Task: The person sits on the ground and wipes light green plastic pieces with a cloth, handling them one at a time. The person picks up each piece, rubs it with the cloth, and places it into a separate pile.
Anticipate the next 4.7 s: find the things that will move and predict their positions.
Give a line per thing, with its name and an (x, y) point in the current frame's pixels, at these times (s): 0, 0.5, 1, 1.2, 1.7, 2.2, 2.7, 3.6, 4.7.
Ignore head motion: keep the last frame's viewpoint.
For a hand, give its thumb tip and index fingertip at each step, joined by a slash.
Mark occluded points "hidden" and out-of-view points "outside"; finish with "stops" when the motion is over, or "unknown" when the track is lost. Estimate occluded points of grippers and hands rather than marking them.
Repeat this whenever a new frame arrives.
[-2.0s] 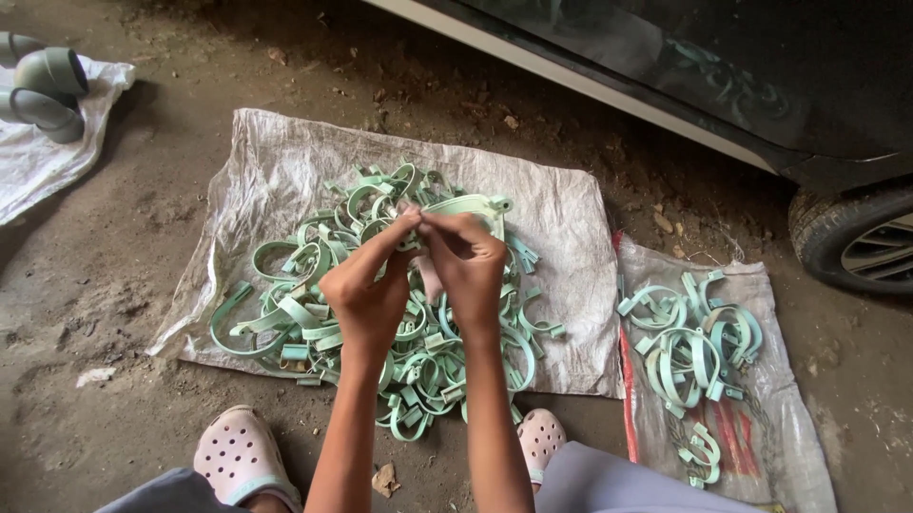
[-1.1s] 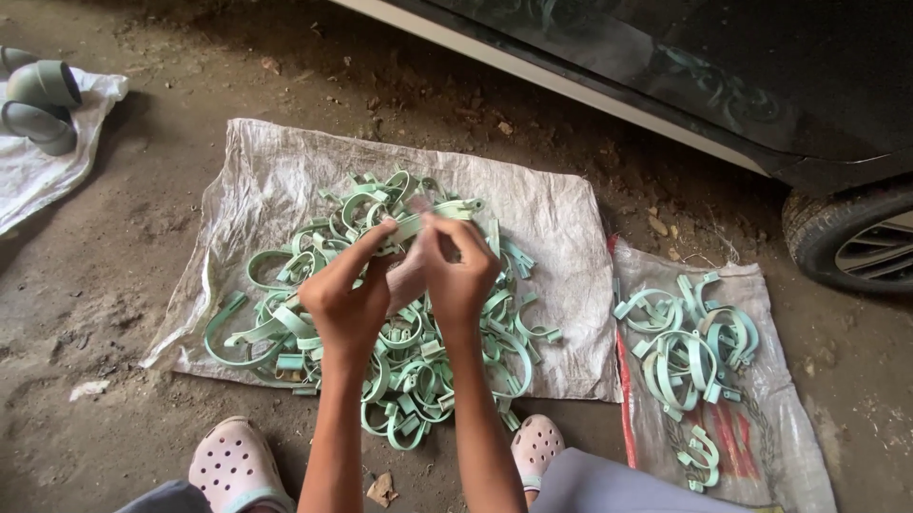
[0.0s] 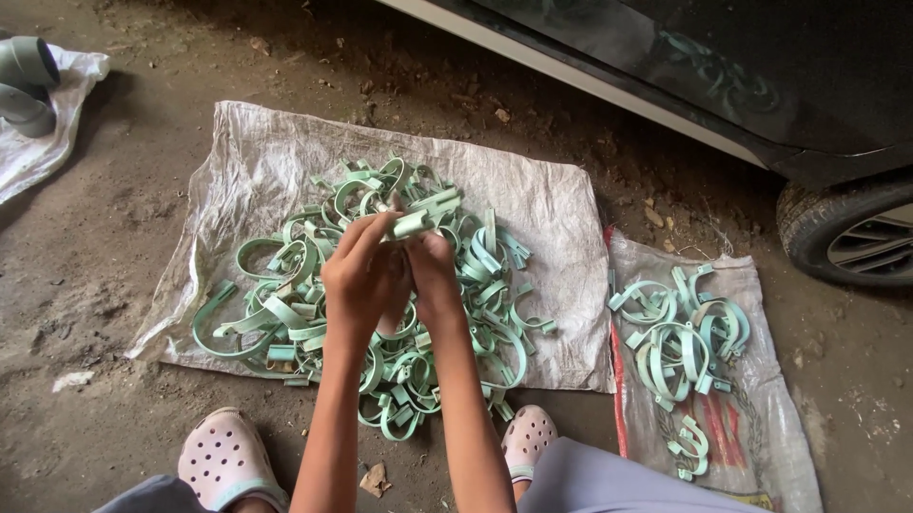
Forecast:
pinkish-brown cloth: (398, 289) (425, 256) (396, 303) (422, 282) (402, 293) (420, 288) (411, 287) (429, 275) (463, 284)
light green U-shaped plastic clamp: (414, 221) (405, 226) (409, 228) (405, 231) (408, 231) (410, 231) (405, 229) (404, 229) (431, 237)
left hand: (393, 243)/(398, 218) (380, 235)/(392, 223) (388, 240)/(399, 224) (380, 240)/(393, 226) (388, 246)/(393, 228) (391, 243)/(400, 225) (391, 245)/(395, 224) (369, 226)/(387, 218) (404, 242)/(408, 228)
right hand: (403, 240)/(400, 247) (433, 214)/(426, 237) (394, 241)/(388, 250) (430, 215)/(427, 235) (394, 247)/(393, 261) (437, 217)/(430, 241) (417, 228)/(411, 245) (450, 215)/(429, 231) (480, 213)/(470, 253)

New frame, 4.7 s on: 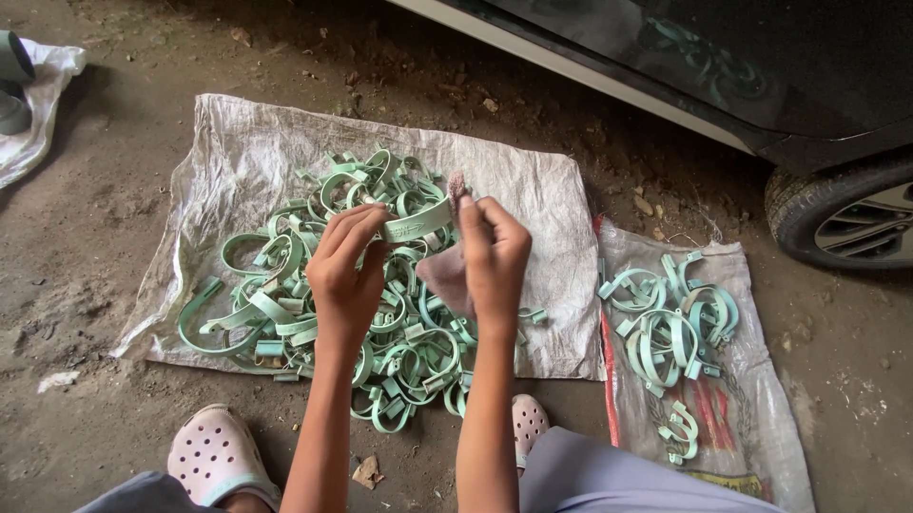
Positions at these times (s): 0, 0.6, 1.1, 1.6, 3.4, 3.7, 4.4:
pinkish-brown cloth: (447, 271) (414, 241) (530, 306) (587, 389) hidden hidden hidden
light green U-shaped plastic clamp: (414, 224) (390, 220) (488, 249) (613, 363) hidden hidden hidden
left hand: (386, 229)/(389, 215) (377, 219)/(385, 209) (472, 258)/(475, 241) (648, 318)/(660, 287) unknown
right hand: (462, 198)/(454, 239) (415, 215)/(424, 262) (512, 264)/(510, 279) (653, 374)/(638, 374) (453, 258)/(460, 276) (438, 287)/(454, 292) (473, 193)/(483, 199)

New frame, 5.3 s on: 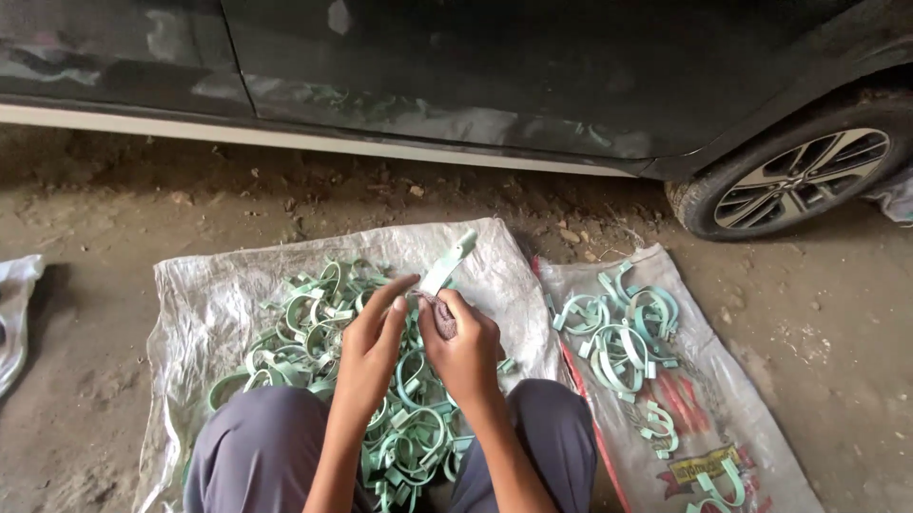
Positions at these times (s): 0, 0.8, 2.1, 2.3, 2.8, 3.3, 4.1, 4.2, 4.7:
pinkish-brown cloth: (442, 316) (395, 364) (440, 300) (420, 320) (422, 307) (456, 291) (440, 309) (441, 299) (433, 305)
light green U-shaped plastic clamp: (447, 265) (317, 322) (373, 316) (355, 312) (376, 302) (405, 301) (388, 302) (397, 303) (398, 299)
left hand: (402, 306)/(416, 279) (285, 344)/(308, 306) (345, 320)/(376, 308) (327, 320)/(359, 308) (357, 318)/(376, 306) (395, 327)/(397, 299) (373, 333)/(387, 306) (386, 335)/(391, 306) (391, 325)/(390, 303)
right hand: (425, 303)/(425, 309) (412, 341)/(411, 334) (429, 295)/(432, 286) (415, 306)/(417, 298) (407, 299)/(407, 296) (445, 281)/(441, 276) (462, 275)/(453, 270) (446, 290)/(445, 282) (428, 300)/(406, 289)

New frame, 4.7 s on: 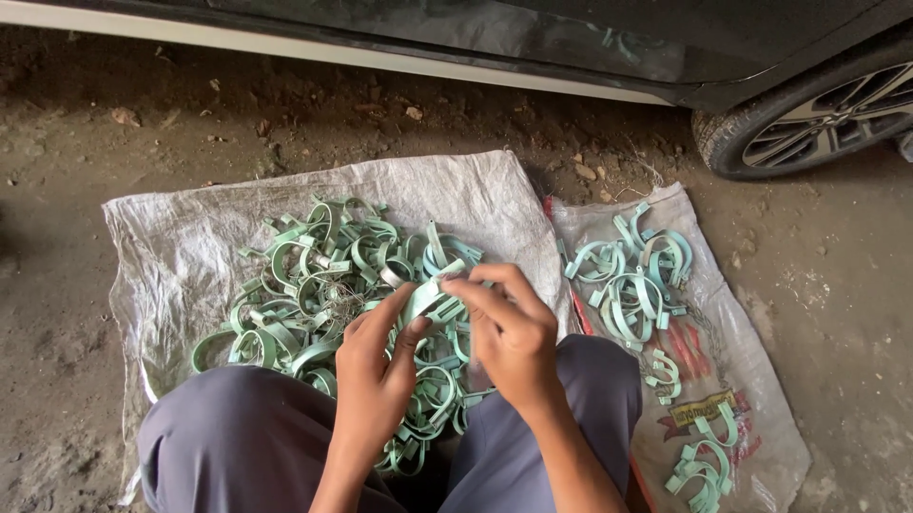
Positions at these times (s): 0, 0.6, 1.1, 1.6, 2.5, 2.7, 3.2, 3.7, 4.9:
pinkish-brown cloth: (482, 302) (491, 301) (491, 305) (492, 309) (480, 276) (486, 283) (476, 296) (470, 310) (524, 338)
light green U-shaped plastic clamp: (431, 289) (428, 287) (411, 275) (405, 292) (450, 302) (451, 305) (448, 307) (464, 314) (468, 314)
left hand: (422, 322)/(417, 288) (388, 330)/(420, 304) (378, 330)/(433, 307) (370, 309)/(377, 264) (395, 323)/(443, 320) (395, 328)/(446, 325) (400, 328)/(441, 323) (419, 335)/(455, 337) (448, 318)/(435, 268)
right hand: (472, 291)/(447, 282) (496, 285)/(469, 287) (484, 314)/(451, 312) (499, 273)/(491, 254) (493, 273)/(476, 258) (500, 273)/(481, 256) (473, 288)/(461, 268) (480, 282)/(458, 283) (497, 301)/(485, 274)

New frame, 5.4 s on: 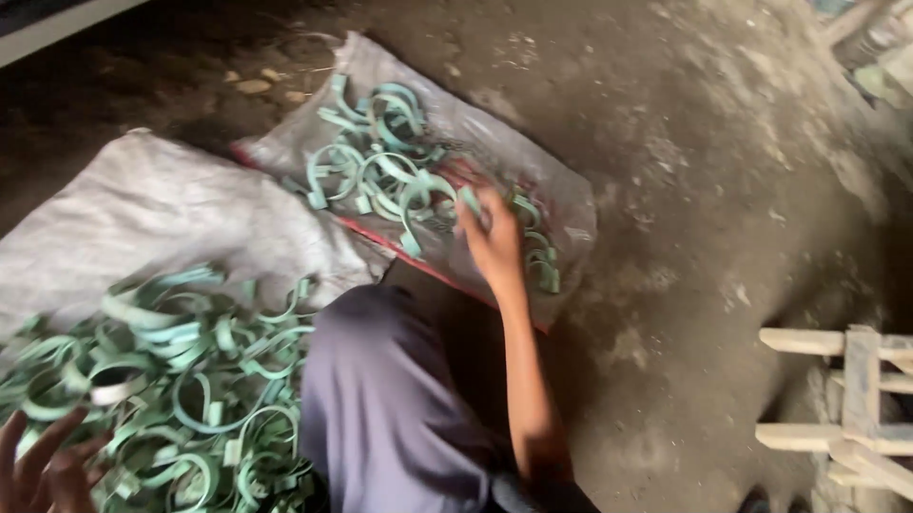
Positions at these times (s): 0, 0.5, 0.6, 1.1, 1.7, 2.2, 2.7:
pinkish-brown cloth: (468, 228) (535, 302) (529, 307) (108, 295) (66, 372) (28, 444) outside
light green U-shaped plastic clamp: (432, 204) (539, 252) (533, 246) hidden hidden hidden hidden
large pale green plastic clamp: hidden hidden hidden hidden (120, 353) outside outside
left hand: (49, 473)/(17, 420) (72, 459)/(94, 421) (99, 456)/(83, 414) outside outside outside outside
right hand: (458, 212)/(470, 221) (576, 256)/(561, 270) (560, 262)/(549, 269) (93, 293)/(103, 286) (156, 366)/(151, 356) outside outside

